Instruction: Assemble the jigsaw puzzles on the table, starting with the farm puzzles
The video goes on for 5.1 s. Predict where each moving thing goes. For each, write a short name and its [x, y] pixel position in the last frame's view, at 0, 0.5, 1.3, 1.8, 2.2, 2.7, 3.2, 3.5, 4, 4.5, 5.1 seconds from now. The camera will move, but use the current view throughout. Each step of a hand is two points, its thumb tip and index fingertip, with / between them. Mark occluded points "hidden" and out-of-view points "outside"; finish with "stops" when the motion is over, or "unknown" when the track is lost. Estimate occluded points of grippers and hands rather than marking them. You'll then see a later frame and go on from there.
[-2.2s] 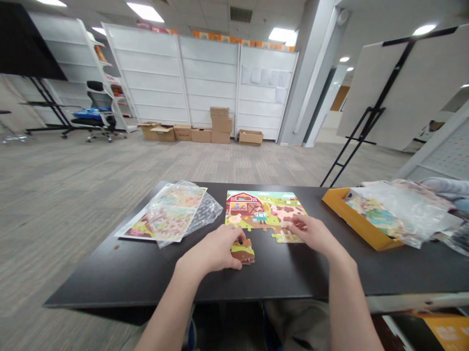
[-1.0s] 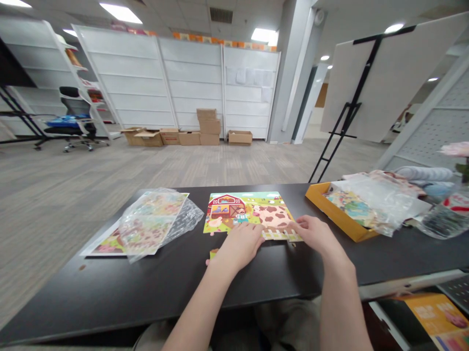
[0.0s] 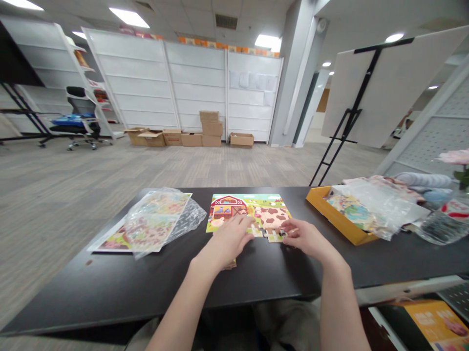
stack of puzzle pieces: [230, 264] [224, 260] [251, 256] [257, 249] stops
fence puzzle piece: [256, 230] [226, 254] hidden hidden hidden hidden hidden hidden hidden hidden hidden
fence puzzle piece: [276, 235] [271, 234] [253, 249] [258, 245] [258, 245] [258, 245] [258, 245] hidden hidden hidden hidden
fence corner puzzle piece: hidden hidden hidden [294, 237] [293, 233] [293, 230] [294, 231] [263, 241] [258, 246] stops
cow edge puzzle piece: hidden hidden hidden hidden hidden hidden [286, 223] [287, 223] [288, 223] [291, 221] [268, 223]
left hand: [252, 234]/[255, 224] [222, 265]/[226, 246] [249, 267]/[252, 231] [255, 255]/[257, 244] [251, 257]/[252, 249] [254, 260]/[253, 249] [253, 258]/[253, 247] [254, 261]/[254, 227] [254, 261]/[256, 243] [255, 259]/[255, 244] [256, 257]/[251, 222]
right hand: [285, 240]/[281, 230] [277, 242]/[273, 231] [256, 244]/[256, 236] [293, 228]/[301, 228] [290, 236]/[294, 226] [290, 235]/[295, 225] [291, 224]/[292, 223] [262, 233]/[266, 229] [288, 221]/[292, 222] [288, 223]/[294, 214] [267, 224]/[270, 217]

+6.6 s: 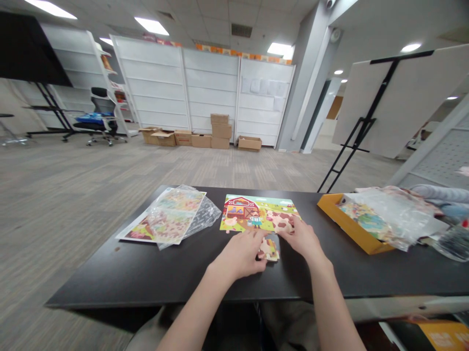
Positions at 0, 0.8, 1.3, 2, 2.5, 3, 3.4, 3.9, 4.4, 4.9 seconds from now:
cow body puzzle piece: [283, 225] [280, 225] [281, 226] [284, 223] [281, 222] [266, 242] [265, 244] [265, 244] hidden hidden
green grass puzzle piece: hidden hidden hidden hidden [268, 228] [268, 228] [268, 228] [269, 227] [262, 240] [247, 249]
left hand: [260, 258]/[268, 239] [259, 259]/[266, 238] [260, 260]/[266, 242] [259, 256]/[264, 238] [260, 257]/[262, 233] [261, 259]/[263, 235] [265, 261]/[262, 246] [261, 257]/[262, 240] [260, 258]/[257, 220] [265, 263]/[261, 232]
right hand: [282, 230]/[286, 222] [283, 231]/[280, 217] [284, 233]/[279, 219] [287, 221]/[288, 215] [283, 221]/[286, 219] [267, 231]/[269, 233] [273, 231]/[276, 227] [276, 231]/[277, 221] [265, 236]/[269, 228] [268, 229]/[269, 232]

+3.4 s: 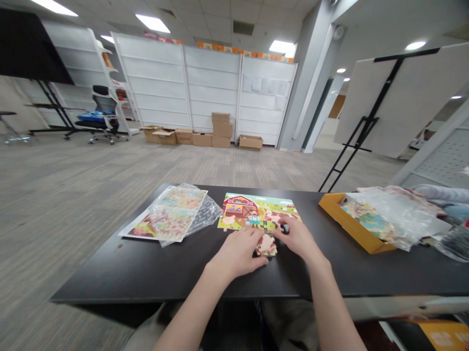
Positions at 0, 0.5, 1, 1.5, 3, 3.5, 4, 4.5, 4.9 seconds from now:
stack of puzzle pieces: [267, 248] [266, 247] [265, 247] [264, 246] [252, 250] [252, 250] [251, 245] [242, 251] [239, 250]
green grass puzzle piece: [270, 226] [271, 225] [263, 238] [249, 247] [249, 247] [249, 247] hidden hidden hidden
blue overalls puzzle piece: [255, 223] [255, 223] [255, 223] [255, 223] [262, 227] [256, 222] [251, 234] [240, 247] [240, 247]
left hand: [266, 259]/[263, 244] [263, 256]/[263, 238] [262, 256]/[258, 219] [266, 261]/[262, 230] [249, 262]/[250, 241] [250, 261]/[249, 242] [251, 253]/[248, 223] [235, 262]/[244, 238] [233, 264]/[238, 239]
right hand: [274, 230]/[278, 226] [277, 230]/[278, 220] [267, 234]/[271, 227] [270, 228]/[270, 231] [264, 222]/[265, 226] [262, 220]/[266, 222] [254, 237]/[259, 236] [254, 231]/[253, 233] [248, 233]/[247, 232]

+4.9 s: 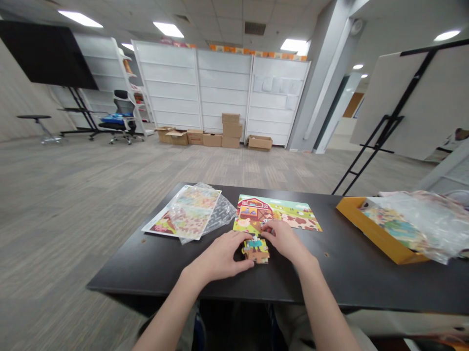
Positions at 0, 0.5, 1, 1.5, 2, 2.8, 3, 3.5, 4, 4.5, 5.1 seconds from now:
stack of puzzle pieces: [256, 252] [257, 253] [264, 258] [269, 258] [264, 262] [262, 253] [270, 250] [278, 249] [276, 248] [265, 226] [255, 223]
brown and green puzzle piece: [256, 225] [258, 226] [260, 224] [258, 227] [253, 228] [264, 242] [270, 244] hidden hidden hidden hidden
left hand: [251, 265]/[255, 240] [251, 266]/[257, 239] [260, 270]/[263, 243] [265, 271]/[267, 244] [257, 275]/[265, 246] [257, 264]/[255, 224] [265, 262]/[264, 223] [272, 259]/[275, 239] [267, 263]/[277, 234] [253, 223]/[252, 211] [208, 224]/[208, 227]
right hand: [263, 234]/[262, 234] [264, 233]/[263, 234] [268, 225]/[268, 229] [263, 225]/[265, 229] [257, 235]/[252, 221] [262, 240]/[270, 237] [268, 240]/[274, 240] [280, 247]/[279, 246] [276, 251]/[280, 239] [269, 225]/[269, 217] [260, 218]/[261, 214]

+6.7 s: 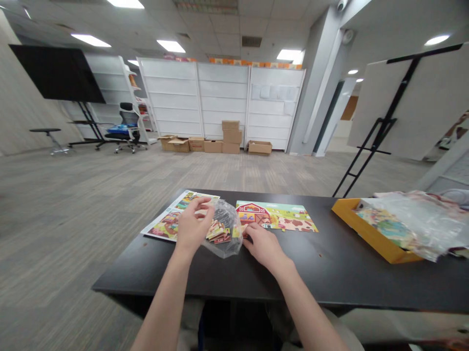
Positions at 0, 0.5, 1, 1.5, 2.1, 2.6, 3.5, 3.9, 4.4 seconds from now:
farm jigsaw puzzle: [275, 215] [275, 215] [275, 215] [275, 215] [287, 220] [287, 221] [289, 222] stops
pig puzzle piece: [239, 232] [252, 238] [266, 246] [266, 254] [281, 270] stops
left hand: [213, 206]/[211, 201] [259, 235]/[264, 229] [264, 250]/[264, 244] [270, 268]/[269, 247] [288, 282]/[280, 265] [269, 252]/[270, 246] [282, 252]/[275, 243] [281, 251]/[276, 242] [284, 285]/[278, 244]
right hand: [245, 239]/[245, 239] [249, 234]/[245, 232] [273, 252]/[276, 252] [277, 262]/[275, 256] [288, 236]/[290, 235] [283, 239]/[289, 232] [319, 227]/[330, 227] [334, 225]/[335, 223] [321, 224]/[322, 224]

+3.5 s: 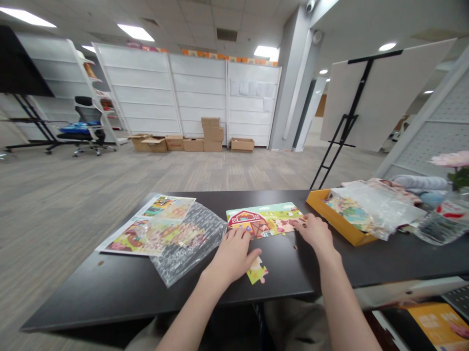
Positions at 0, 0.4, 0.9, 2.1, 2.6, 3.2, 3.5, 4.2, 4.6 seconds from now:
cow spots edge puzzle piece: [298, 223] [302, 226] [291, 225] [259, 255] [259, 255] [259, 255] [259, 255] hidden hidden
pink cow puzzle piece: hidden hidden hidden [295, 229] [293, 229] [294, 230] [293, 220] [258, 251] [258, 251]
left hand: [259, 251]/[252, 242] [257, 250]/[253, 240] [259, 285]/[254, 243] [266, 268]/[263, 236] [261, 265]/[259, 242] [263, 267]/[256, 239] [263, 268]/[257, 237] [257, 259]/[259, 234] [260, 259]/[259, 236]
right hand: [295, 221]/[305, 220] [307, 217]/[309, 215] [294, 219]/[296, 218] [293, 227]/[302, 229] [290, 228]/[300, 226] [291, 230]/[302, 228] [294, 217]/[302, 217] [278, 228]/[286, 231] [276, 232]/[285, 233]

